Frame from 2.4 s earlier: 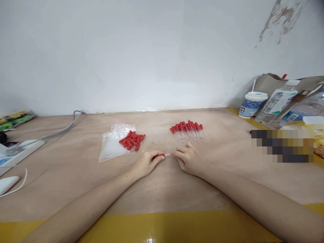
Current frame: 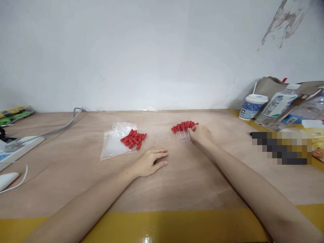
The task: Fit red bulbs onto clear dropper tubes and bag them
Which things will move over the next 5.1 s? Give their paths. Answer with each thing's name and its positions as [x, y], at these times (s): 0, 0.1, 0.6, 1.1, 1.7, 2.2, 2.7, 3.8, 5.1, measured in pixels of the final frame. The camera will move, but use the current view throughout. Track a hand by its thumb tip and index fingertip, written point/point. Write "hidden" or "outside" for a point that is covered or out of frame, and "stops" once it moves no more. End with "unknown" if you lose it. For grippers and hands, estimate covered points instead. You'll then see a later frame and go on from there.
red rubber bulb: hidden hidden hidden hidden hidden [160, 154] [162, 151] [163, 157] [191, 130]
clear dropper tube: hidden hidden hidden [174, 133] [182, 142] [177, 149] [173, 153] [173, 156] hidden
left hand: [167, 164]/[171, 154] [167, 163]/[171, 154] [167, 163]/[172, 154] [141, 144]/[139, 146] [143, 149]/[144, 148] [162, 153]/[164, 154] [166, 153]/[166, 153] [167, 159]/[170, 157] [165, 160]/[169, 153]
right hand: [190, 129]/[192, 134] [188, 128]/[189, 131] [171, 133]/[172, 133] [178, 135]/[176, 135] [189, 145]/[184, 142] [181, 151]/[177, 151] [178, 157]/[174, 156] [179, 156]/[177, 159] [188, 132]/[189, 137]

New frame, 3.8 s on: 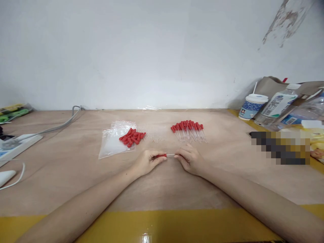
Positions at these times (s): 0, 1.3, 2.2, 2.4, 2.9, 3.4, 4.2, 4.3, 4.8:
red rubber bulb: [161, 156] [190, 129] hidden hidden hidden hidden hidden hidden hidden
clear dropper tube: hidden hidden hidden [166, 129] [175, 142] [175, 143] [175, 146] [174, 147] [170, 151]
left hand: [166, 159]/[169, 157] [164, 159]/[167, 153] [163, 159]/[168, 153] [162, 156]/[164, 154] [144, 137]/[141, 136] [145, 135]/[145, 136] [160, 149]/[161, 150] [160, 149]/[162, 149] [163, 150]/[163, 151]
right hand: [178, 155]/[176, 159] [187, 131]/[189, 137] [168, 133]/[169, 132] [168, 133]/[169, 133] [183, 145]/[179, 142] [183, 145]/[179, 146] [179, 147]/[175, 147] [177, 148]/[174, 148] [173, 153]/[170, 155]

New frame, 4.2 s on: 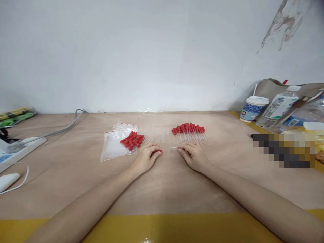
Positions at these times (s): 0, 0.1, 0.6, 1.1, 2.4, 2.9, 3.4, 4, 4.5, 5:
red rubber bulb: [158, 151] [159, 151] [161, 152] [163, 157] [162, 158] [169, 145] [196, 127] [193, 130] hidden hidden
clear dropper tube: [177, 148] [175, 149] [171, 153] [173, 156] [173, 158] [178, 148] hidden hidden hidden hidden
left hand: [161, 151]/[162, 152] [161, 151]/[163, 152] [164, 153]/[165, 154] [167, 157]/[166, 158] [167, 162]/[168, 160] [162, 158]/[164, 145] [164, 159]/[168, 154] [164, 159]/[168, 154] [164, 158]/[169, 154] [156, 149]/[157, 149]
right hand: [181, 149]/[177, 149] [178, 151]/[175, 151] [175, 156]/[172, 157] [175, 156]/[172, 157] [174, 158]/[174, 162] [182, 150]/[180, 152] [195, 131]/[193, 131] [192, 134]/[192, 131] [175, 135]/[176, 137] [175, 144]/[178, 147]

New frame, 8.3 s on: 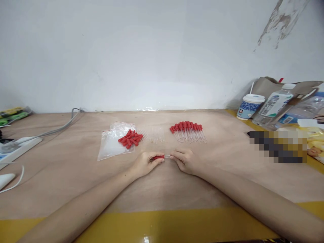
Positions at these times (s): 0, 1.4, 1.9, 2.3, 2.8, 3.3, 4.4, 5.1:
red rubber bulb: hidden hidden hidden hidden hidden [155, 153] [160, 158] [158, 158]
clear dropper tube: hidden hidden hidden hidden [177, 137] [174, 146] [170, 156] [169, 156]
left hand: [163, 160]/[166, 156] [159, 157]/[164, 152] [160, 157]/[164, 153] [140, 140]/[133, 137] [140, 140]/[138, 141] [158, 155]/[158, 148] [163, 159]/[166, 161] [163, 160]/[165, 159]
right hand: [173, 158]/[171, 160] [176, 131]/[180, 134] [165, 133]/[169, 133] [165, 134]/[167, 134] [180, 141]/[177, 139] [182, 148]/[176, 147] [174, 156]/[168, 157] [175, 157]/[171, 158]

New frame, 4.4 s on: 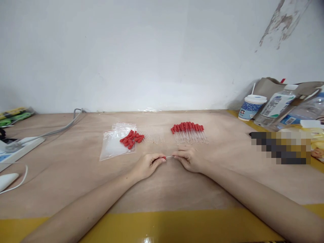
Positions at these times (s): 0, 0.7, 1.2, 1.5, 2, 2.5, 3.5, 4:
red rubber bulb: [162, 158] [160, 158] [159, 160] [159, 157] [185, 127] hidden hidden hidden
clear dropper tube: [171, 157] [171, 157] [170, 159] [169, 157] [188, 136] hidden hidden hidden
left hand: [165, 159]/[167, 161] [164, 160]/[166, 159] [165, 162]/[167, 162] [164, 160]/[168, 158] [162, 156]/[166, 152] [163, 157]/[167, 154] [151, 145]/[151, 146] [134, 139]/[130, 139]
right hand: [176, 157]/[170, 157] [177, 158]/[172, 158] [173, 160]/[171, 161] [172, 158]/[171, 161] [185, 131]/[187, 137] [181, 131]/[184, 135] [163, 133]/[165, 134] [182, 146]/[182, 148]

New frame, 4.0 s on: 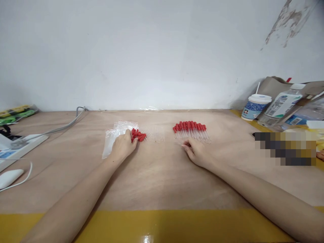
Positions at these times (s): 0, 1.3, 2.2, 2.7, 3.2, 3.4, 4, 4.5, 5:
red rubber bulb: hidden [164, 153] [165, 154] [163, 152] [164, 155] [164, 155] [185, 127] hidden hidden
clear dropper tube: [181, 144] [177, 148] [174, 154] [175, 151] [174, 155] [174, 155] [188, 135] hidden hidden
left hand: [136, 138]/[132, 137] [166, 153]/[167, 153] [167, 155]/[169, 157] [168, 155]/[169, 152] [168, 159]/[170, 156] [168, 158]/[170, 155] [164, 157]/[169, 153] stops
right hand: [184, 145]/[184, 147] [182, 150]/[177, 150] [179, 155]/[174, 156] [180, 153]/[179, 153] [177, 155]/[176, 158] [175, 155]/[174, 158] [184, 131]/[186, 137] [180, 130]/[183, 134] [165, 133]/[167, 134]

